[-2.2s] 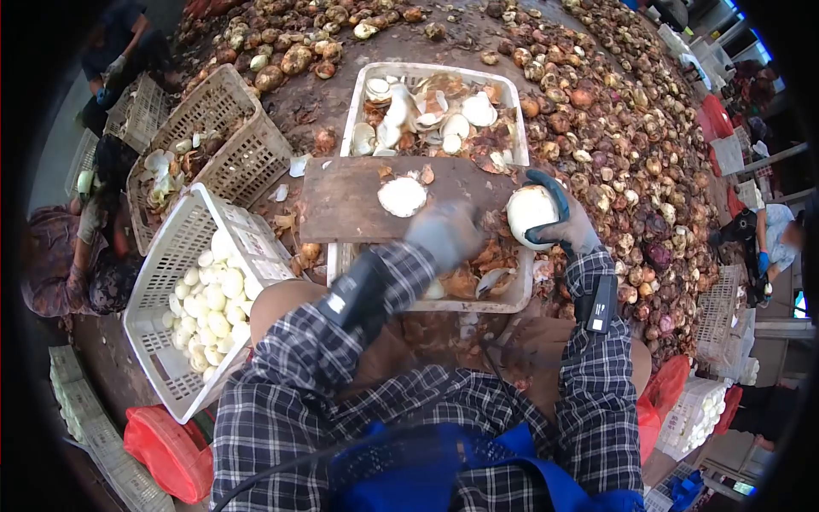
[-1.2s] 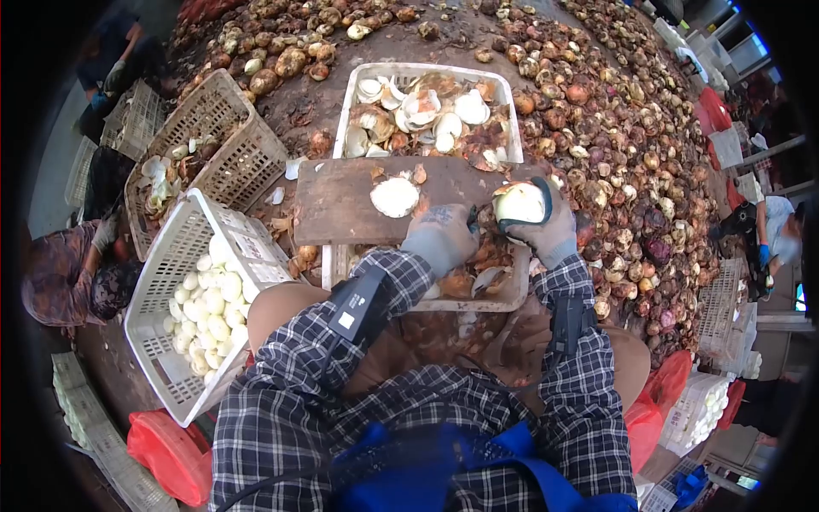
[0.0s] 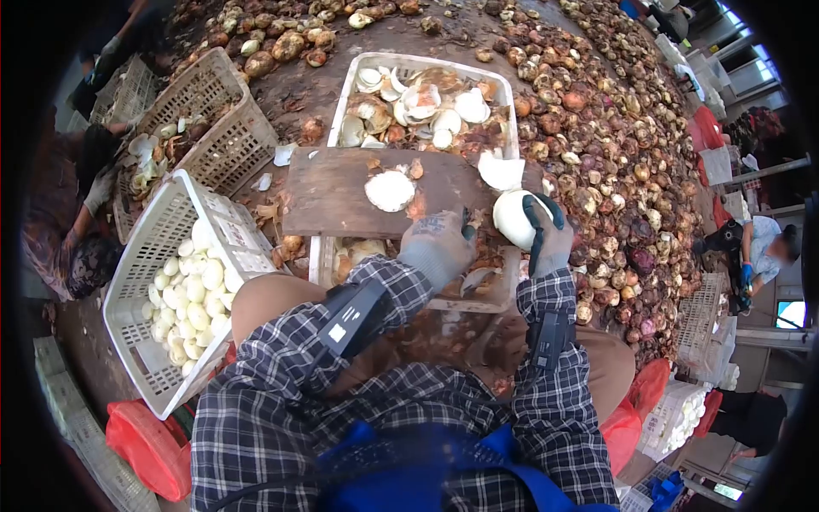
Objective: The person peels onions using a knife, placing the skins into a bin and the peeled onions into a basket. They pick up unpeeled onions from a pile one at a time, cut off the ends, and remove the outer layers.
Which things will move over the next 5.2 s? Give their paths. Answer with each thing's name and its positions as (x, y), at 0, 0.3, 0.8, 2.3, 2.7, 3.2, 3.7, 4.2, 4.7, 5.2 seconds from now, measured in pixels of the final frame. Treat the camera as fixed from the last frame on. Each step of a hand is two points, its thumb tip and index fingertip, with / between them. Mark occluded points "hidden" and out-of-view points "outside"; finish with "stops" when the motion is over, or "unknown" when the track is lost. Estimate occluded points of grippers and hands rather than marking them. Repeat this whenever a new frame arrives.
large white peeled onion: (520, 218) (515, 224) (514, 227) (675, 209) (737, 253) (614, 295) (608, 294) (572, 290) (546, 301) (535, 326)
curved knife with wooden handle: (466, 218) (481, 228) hidden (592, 200) (652, 140) (557, 246) (561, 292) (552, 304) (524, 295) (510, 270)
left hand: (474, 235)/(458, 226) (486, 248)/(467, 236) (472, 249)/(458, 234) (577, 253)/(581, 226) (647, 168)/(641, 150) (550, 307)/(542, 268) (525, 287)/(556, 252) (507, 291)/(525, 259) (480, 295)/(503, 252) (472, 283)/(501, 241)
right hand: (532, 204)/(539, 194) (523, 220)/(539, 201) (510, 232)/(548, 204) (704, 225)/(681, 183) (751, 297)/(747, 206) (656, 334)/(624, 249) (604, 339)/(625, 247) (552, 325)/(590, 247) (534, 332)/(554, 258) (543, 354)/(539, 273)

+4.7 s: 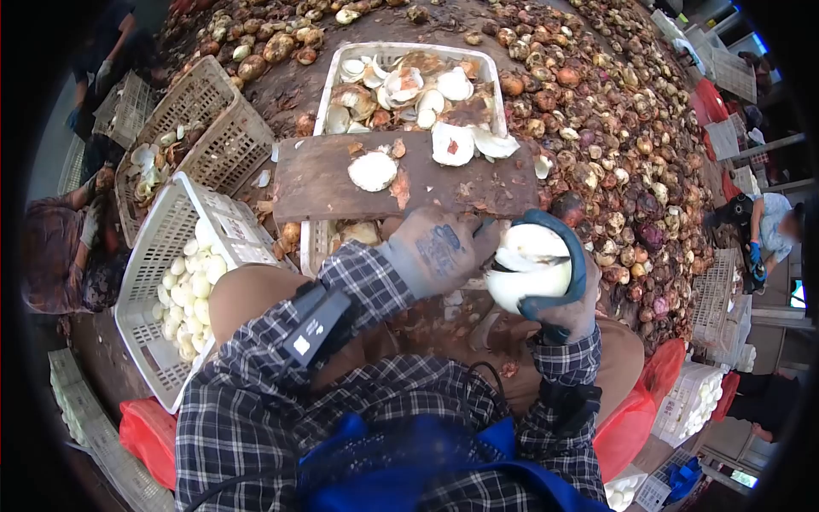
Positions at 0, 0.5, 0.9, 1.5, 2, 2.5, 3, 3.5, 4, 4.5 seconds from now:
large white peeled onion: (529, 268) (513, 293) (515, 290) (546, 262) (552, 252) (554, 249) (533, 256) (511, 285) (518, 289) (513, 263)
curved knife with wooden handle: (509, 265) (494, 240) (479, 244) (511, 270) (518, 298) (517, 293) (493, 276) (486, 243) (466, 252) (504, 270)
left hand: (462, 267)/(484, 221) (456, 257)/(482, 211) (458, 238)/(473, 207) (458, 279)/(478, 228) (449, 306)/(485, 242) (464, 280)/(475, 246) (448, 298)/(459, 234) (446, 261)/(475, 217) (469, 264)/(465, 240) (446, 284)/(458, 231)
right hand: (515, 301)/(536, 223) (520, 322)/(517, 237) (539, 266)/(510, 227) (545, 299)/(576, 202) (524, 290)/(581, 203) (528, 271)/(590, 205) (515, 293)/(555, 213) (532, 323)/(511, 233) (554, 308)/(504, 237) (517, 289)/(521, 216)

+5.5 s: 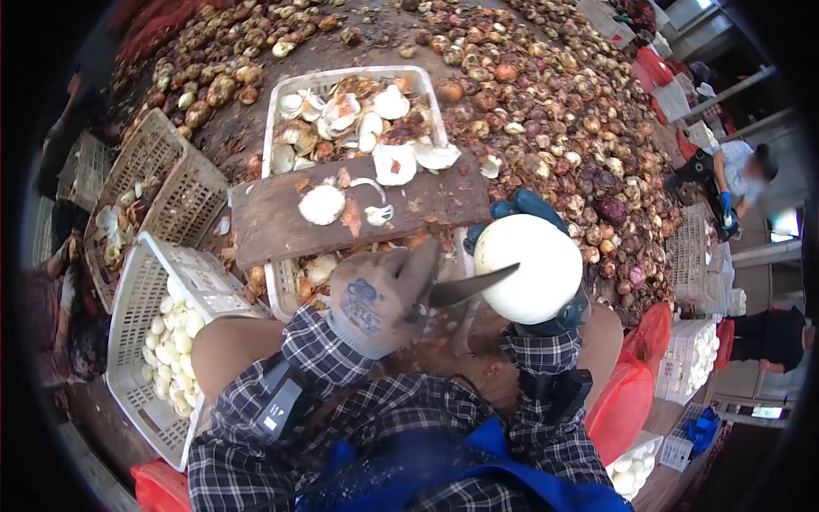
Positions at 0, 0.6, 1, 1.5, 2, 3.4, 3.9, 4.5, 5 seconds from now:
large white peeled onion: (527, 269) (528, 271) (517, 285) (494, 286) (673, 334) hidden hidden hidden hidden
curved knife with wooden handle: (461, 289) (483, 291) (476, 289) (440, 239) (381, 176) (383, 178) (377, 184) (387, 187) (371, 188)
orange-brown unpeeled onion: hidden hidden hidden hidden hidden (548, 255) (532, 240) (560, 202) (469, 163)
left hand: (428, 302)/(434, 243) (428, 287)/(440, 233) (427, 271)/(438, 229) (399, 265)/(410, 223) (383, 222)/(388, 197) (396, 201)/(393, 204) (390, 206)/(385, 209) (398, 212)/(390, 199) (388, 213)/(372, 196)
right hand: (567, 245)/(521, 197) (566, 243)/(527, 197) (557, 295)/(517, 207) (524, 319)/(504, 216) (674, 355)/(690, 296) (595, 201)/(588, 201) (520, 246)/(541, 254) (570, 211)/(557, 197) (488, 171)/(468, 160)

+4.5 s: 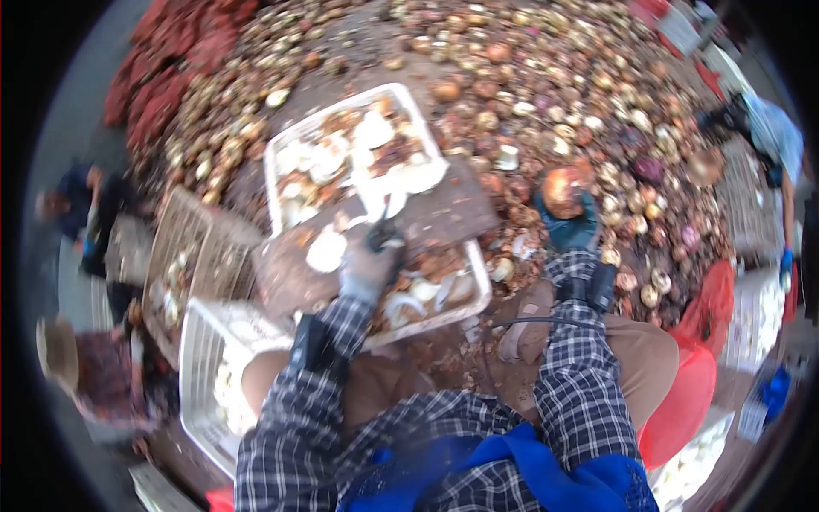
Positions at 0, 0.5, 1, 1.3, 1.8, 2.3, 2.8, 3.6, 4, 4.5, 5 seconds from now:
curved knife with wooden handle: (383, 220) (365, 227) (382, 221) (375, 209) (357, 193) (353, 183) (351, 218) (346, 218) (342, 220) (332, 215) (410, 357)
orange-brown unpeeled onion: (564, 191) (438, 184) (413, 214) (409, 224) (390, 241) (385, 238) (364, 251) (400, 226) (399, 228) (400, 226) (397, 234)
left hand: (397, 243)/(390, 230) (384, 248)/(371, 233) (408, 236)/(404, 225) (390, 227)/(387, 217) (375, 214)/(360, 210) (367, 198)/(368, 199) (364, 232)/(349, 223) (361, 231)/(357, 222) (359, 237)/(354, 225) (350, 235)/(357, 232) (411, 409)/(411, 359)
right hand: (586, 193)/(572, 179) (474, 179)/(456, 170) (425, 212)/(446, 199) (407, 242)/(424, 196) (401, 255)/(408, 188) (384, 252)/(399, 192) (398, 235)/(404, 185) (389, 250)/(428, 182) (387, 253)/(431, 190) (386, 231)/(422, 177) (397, 231)/(417, 175)

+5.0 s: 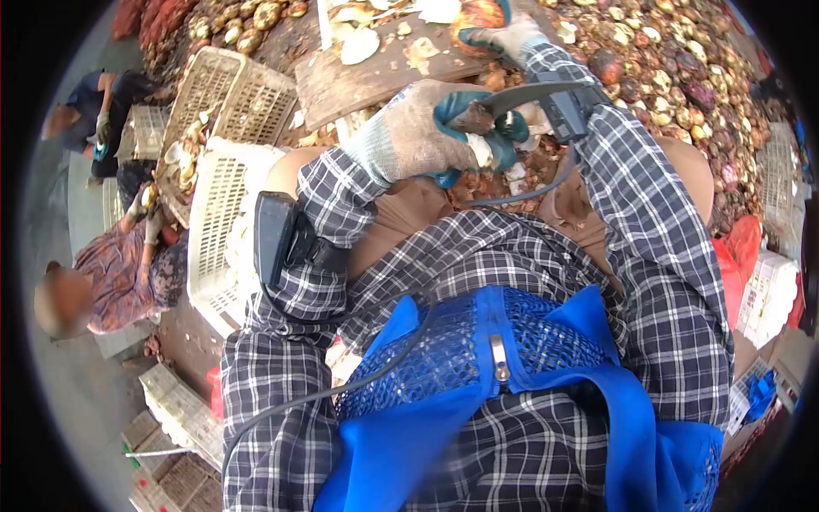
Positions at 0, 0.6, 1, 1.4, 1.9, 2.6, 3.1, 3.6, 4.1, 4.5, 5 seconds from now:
curved knife with wooden handle: (505, 100) (472, 87) (452, 58) (397, 38) (586, 127) (593, 337) (555, 277) outside outside outside (387, 8)
left hand: (502, 160)/(498, 115) (452, 151)/(461, 114) (437, 135)/(437, 106) (436, 51)/(431, 37) (573, 204)/(574, 166) (589, 401)/(640, 297) (533, 342)/(588, 260) (389, 13)/(394, 17) (355, 35)/(357, 24) (385, 9)/(401, 9) (400, 32)/(428, 28)
right hand: (469, 36)/outside (458, 34)/outside (470, 36)/outside (465, 36)/(491, 4) (456, 39)/outside (459, 51)/(480, 17) (458, 46)/(496, 4) (485, 33)/outside (446, 45)/(467, 13) (458, 50)/outside (463, 48)/(484, 10)

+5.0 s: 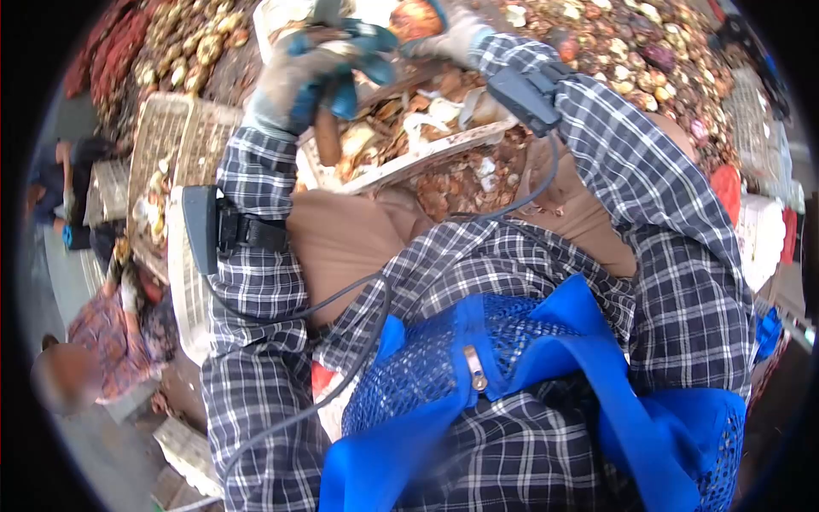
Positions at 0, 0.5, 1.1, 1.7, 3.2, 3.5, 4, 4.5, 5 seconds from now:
curved knife with wooden handle: (325, 26) (479, 158) (219, 57) hidden hidden (541, 39) (388, 70) (401, 80) (419, 62)
orange-brown unpeeled onion: (416, 20) (417, 24) (430, 24) (422, 24) (422, 31) (411, 25) (423, 32) (426, 48) (425, 50)
left hand: (343, 51)/(373, 40) (464, 257)/(476, 196) (246, 71)/(253, 71) (188, 158)/(194, 154) (683, 452)/(735, 321) (574, 326)/(597, 214) (396, 92)/(370, 57) (412, 110)/(383, 82) (436, 119)/(403, 90)
right hand: (413, 52)/(430, 7) (413, 41)/(418, 1) (430, 38)/outside (413, 44)/outside (428, 56)/(427, 0) (409, 50)/outside (425, 61)/(429, 6) (431, 26)/(430, 11) (437, 18)/(428, 13)

